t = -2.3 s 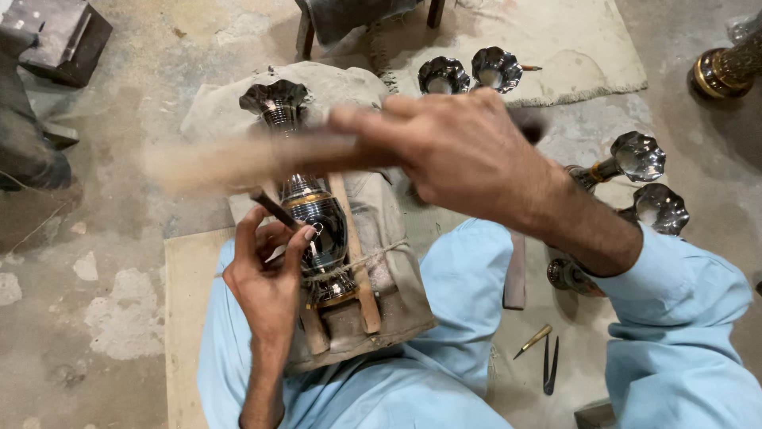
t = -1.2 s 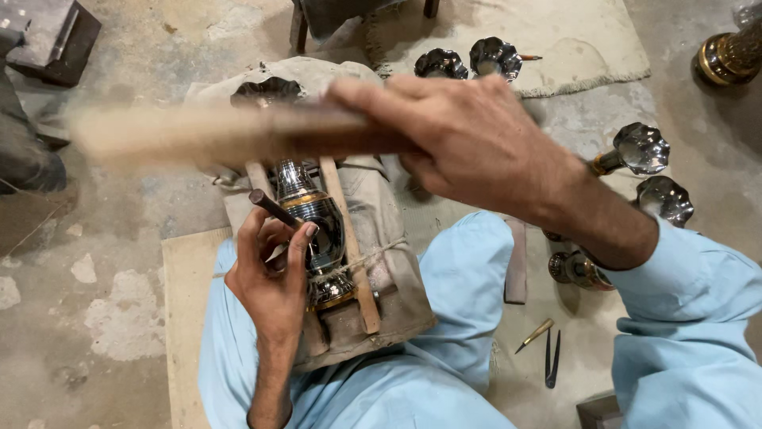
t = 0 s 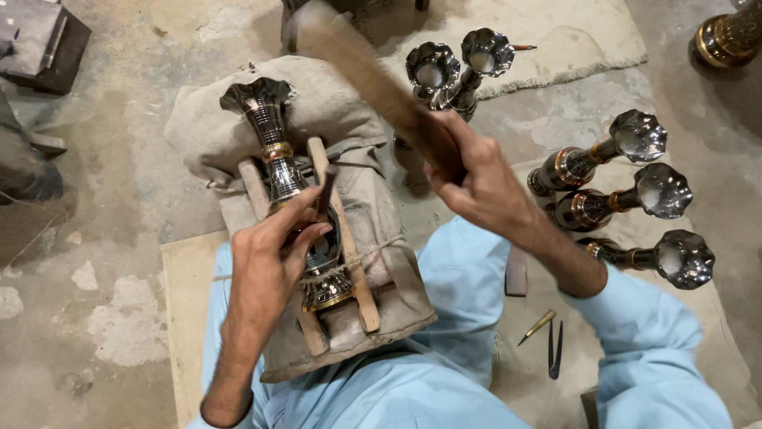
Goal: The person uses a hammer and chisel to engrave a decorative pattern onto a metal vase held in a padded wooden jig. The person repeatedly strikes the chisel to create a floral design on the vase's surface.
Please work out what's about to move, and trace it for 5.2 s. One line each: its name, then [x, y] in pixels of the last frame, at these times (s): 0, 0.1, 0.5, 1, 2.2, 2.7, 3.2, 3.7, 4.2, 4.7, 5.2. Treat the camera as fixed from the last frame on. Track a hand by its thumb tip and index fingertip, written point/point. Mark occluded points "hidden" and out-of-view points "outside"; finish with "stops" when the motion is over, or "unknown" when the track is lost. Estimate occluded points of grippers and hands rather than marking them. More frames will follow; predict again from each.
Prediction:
flat wooden mallet stick: [393, 101] [399, 164] [477, 192] [471, 251] [491, 273] [486, 276] [454, 232] [420, 153] [365, 131] [360, 132] [399, 143]
dark metal chisel: [324, 200] [337, 200] [358, 214] [370, 236] [373, 239] [374, 246] [361, 224] [331, 200] [304, 205] [284, 216] [329, 198]
left hand: [322, 229]/[316, 186] [328, 227]/[331, 191] [339, 237]/[356, 198] [336, 245]/[375, 220] [342, 244]/[382, 220] [337, 243]/[383, 223] [313, 232]/[367, 205] [323, 225]/[323, 182] [316, 228]/[291, 193] [312, 231]/[271, 209] [333, 230]/[320, 185]
right hand: [437, 169]/[419, 127] [453, 178]/[435, 143] [443, 229]/[453, 209] [446, 244]/[452, 241] [460, 270]/[479, 256] [455, 267]/[469, 254] [470, 250]/[470, 230] [479, 191]/[443, 140] [423, 146]/[373, 104] [386, 119]/[298, 110] [448, 167]/[425, 119]

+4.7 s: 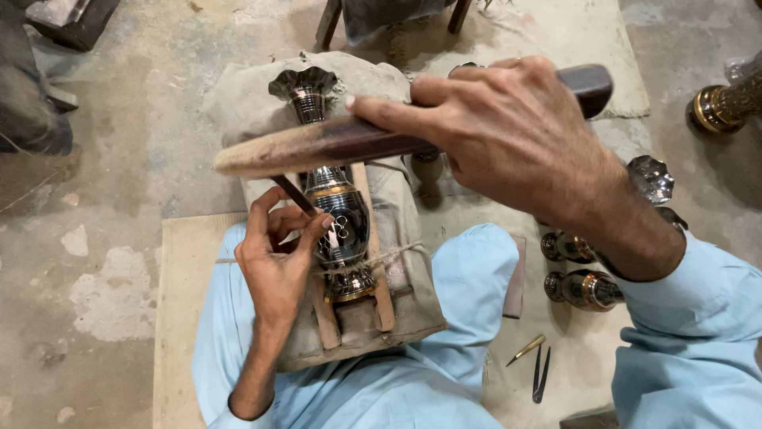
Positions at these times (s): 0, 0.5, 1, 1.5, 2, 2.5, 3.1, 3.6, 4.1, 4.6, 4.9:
flat wooden mallet stick: [405, 129] [422, 147] [486, 168] [487, 201] [476, 249] [445, 227] [460, 264] [443, 261] [461, 216] [447, 199] [424, 203]
dark metal chisel: [300, 200] [351, 189] [366, 197] [380, 207] [379, 229] [383, 205] [395, 232] [396, 238] [381, 202] [364, 186] [321, 178]
left hand: [326, 219]/[288, 190] [349, 221]/[345, 174] [351, 225]/[366, 181] [358, 230]/[380, 190] [328, 234]/[380, 217] [363, 226]/[390, 187] [365, 231]/[396, 218] [356, 228]/[389, 221] [354, 217]/[381, 183] [344, 210]/[359, 169] [335, 206]/[314, 168]
right hand: [428, 121]/[352, 97] [463, 177]/[451, 129] [469, 216]/[487, 189] [473, 229]/[484, 216] [469, 256]/[476, 239] [448, 269]/[464, 231] [440, 274]/[450, 264] [437, 277]/[447, 262] [463, 246]/[477, 219] [483, 230]/[472, 184] [468, 233]/[444, 186]

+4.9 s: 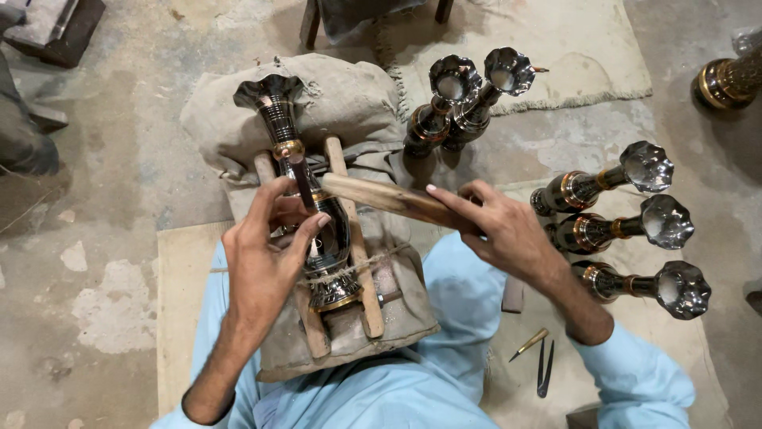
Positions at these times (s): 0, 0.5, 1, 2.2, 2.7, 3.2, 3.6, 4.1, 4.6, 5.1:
flat wooden mallet stick: [417, 206] [422, 139] [415, 149] [453, 225] [456, 257] [556, 278] [407, 141] [307, 52] [364, 63] [408, 105]
dark metal chisel: [305, 191] [301, 205] [323, 197] [373, 222] [381, 246] [264, 174] [271, 181] [275, 186] [290, 174] [315, 166]
left hand: [321, 218]/[297, 181] [319, 224]/[290, 191] [325, 224]/[313, 186] [341, 243]/[370, 209] [335, 252]/[378, 230] [292, 207]/[250, 159] [302, 205]/[265, 174] [306, 207]/[264, 177] [316, 206]/[286, 170] [325, 207]/[305, 159]
right hand: [464, 233]/[435, 187] [451, 146]/[411, 108] [467, 160]/[422, 114] [465, 260]/[464, 232] [451, 271]/[463, 254] [447, 282]/[473, 270] [435, 210]/[438, 150] [384, 71]/[307, 24] [418, 88]/[349, 39] [453, 132]/[403, 73]

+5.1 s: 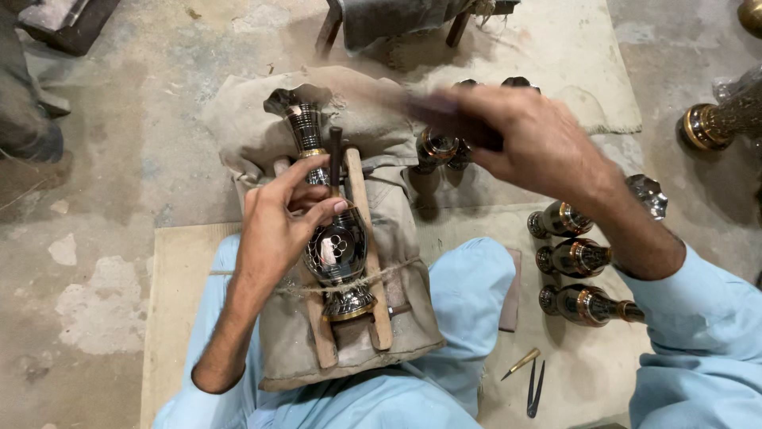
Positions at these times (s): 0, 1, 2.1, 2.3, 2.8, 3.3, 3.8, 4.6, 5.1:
flat wooden mallet stick: [435, 114] [466, 189] [391, 60] [393, 67] [332, 70] [337, 76] [409, 105] [524, 161] [554, 254]
dark metal chisel: [335, 164] [376, 187] [324, 173] [315, 170] [300, 181] [305, 180] [339, 176] [378, 197] [394, 226]
left hand: [341, 205]/[326, 157] [359, 219]/[377, 177] [340, 205]/[319, 162] [339, 202]/[313, 167] [332, 206]/[297, 176] [332, 206]/[301, 171] [345, 212]/[329, 166] [358, 228]/[376, 181] [365, 243]/[397, 209]
right hand: [472, 144]/[435, 85] [500, 228]/[487, 176] [449, 86]/[399, 33] [437, 76]/[375, 27] [382, 73]/[308, 31] [400, 86]/[325, 35] [472, 140]/[425, 71] [510, 209]/[516, 165] [507, 230]/[509, 212]

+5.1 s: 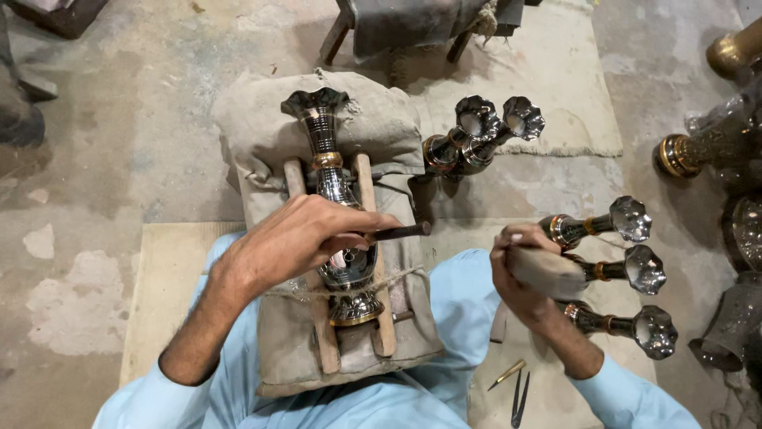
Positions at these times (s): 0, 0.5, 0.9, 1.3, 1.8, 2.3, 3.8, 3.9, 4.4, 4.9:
flat wooden mallet stick: [539, 268] [448, 217] [501, 112] [452, 115] [427, 79] [393, 65] [399, 85] [450, 139] [458, 163] [488, 205]
dark metal chisel: [395, 234] [351, 175] [352, 178] [347, 174] [340, 176] [331, 177] [333, 190] [338, 190] [351, 198] [378, 217]
left hand: [365, 248]/[400, 217] [348, 214]/[346, 167] [352, 216]/[350, 167] [348, 213]/[342, 164] [346, 211]/[332, 168] [344, 209]/[325, 169] [345, 218]/[326, 182] [350, 219]/[329, 178] [354, 226]/[345, 184] [356, 244]/[379, 202]
right hand: [495, 243]/[499, 226] [477, 256]/[468, 206] [507, 190]/[507, 127] [497, 166]/[475, 103] [478, 146]/[443, 77] [457, 121]/[406, 56] [476, 149]/[433, 85] [489, 158]/[446, 100] [517, 184]/[492, 124] [514, 223]/[522, 183]

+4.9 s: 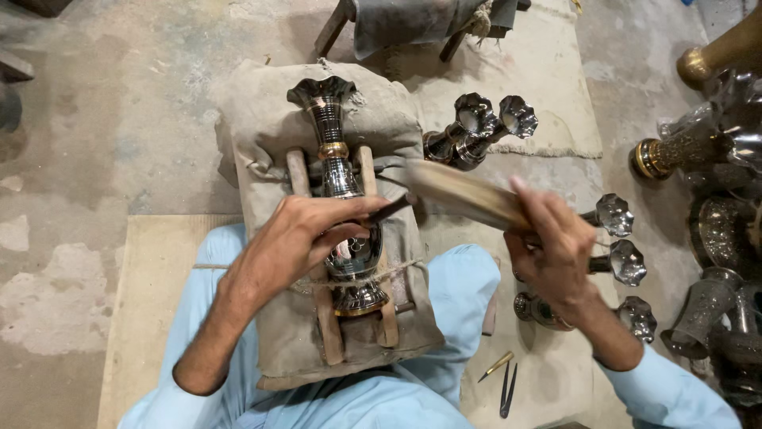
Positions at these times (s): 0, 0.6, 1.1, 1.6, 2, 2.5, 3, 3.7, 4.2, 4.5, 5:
flat wooden mallet stick: [488, 205] [472, 216] [519, 144] [505, 111] [476, 141] [471, 129] [463, 107] [436, 101] [399, 94] [375, 99] [411, 128]
dark metal chisel: [385, 212] [360, 170] [370, 175] [370, 176] [368, 178] [362, 175] [357, 176] [326, 185] [304, 201] [302, 200] [336, 186]
left hand: [361, 238]/[387, 197] [357, 208]/[355, 159] [358, 211]/[367, 162] [358, 210]/[366, 163] [358, 207]/[365, 164] [358, 212]/[359, 168] [356, 214]/[352, 166] [343, 213]/[319, 177] [330, 216]/[297, 191] [332, 217]/[300, 193] [345, 216]/[328, 178]
right hand: [512, 223]/[523, 184] [495, 254]/[488, 202] [516, 201]/[527, 145] [513, 190]/[508, 123] [512, 179]/[500, 117] [510, 170]/[499, 110] [508, 151]/[491, 94] [461, 111]/[413, 63] [378, 97]/[312, 76] [394, 98]/[316, 65] [479, 142]/[432, 83]

